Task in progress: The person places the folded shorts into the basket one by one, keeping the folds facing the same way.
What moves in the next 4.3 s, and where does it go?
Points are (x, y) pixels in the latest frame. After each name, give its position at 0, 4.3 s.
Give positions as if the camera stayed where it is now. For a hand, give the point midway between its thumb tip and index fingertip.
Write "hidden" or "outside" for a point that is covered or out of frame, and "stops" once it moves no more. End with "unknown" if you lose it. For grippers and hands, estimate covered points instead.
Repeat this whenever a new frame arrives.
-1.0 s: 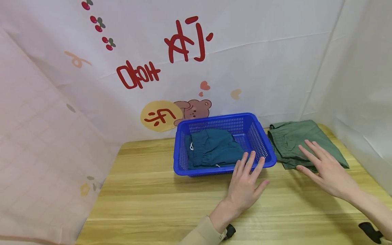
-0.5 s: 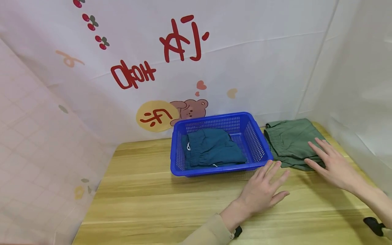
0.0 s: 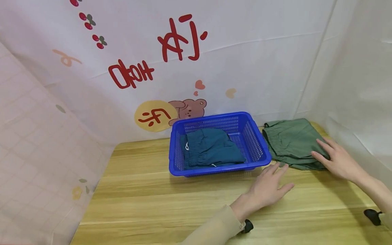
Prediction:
folded olive green shorts: (294, 143) (304, 182)
right hand: (318, 146) (328, 170)

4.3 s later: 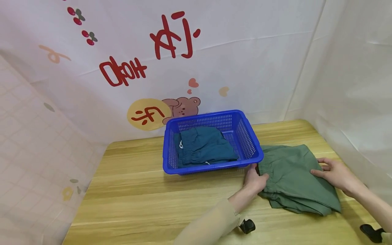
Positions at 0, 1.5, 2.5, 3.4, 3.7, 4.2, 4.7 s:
folded olive green shorts: (295, 178) (278, 196) (292, 194) (275, 158) (247, 145) (216, 132) (190, 121)
right hand: (318, 166) (292, 182) (309, 172) (295, 137) (266, 125) (234, 113) (208, 104)

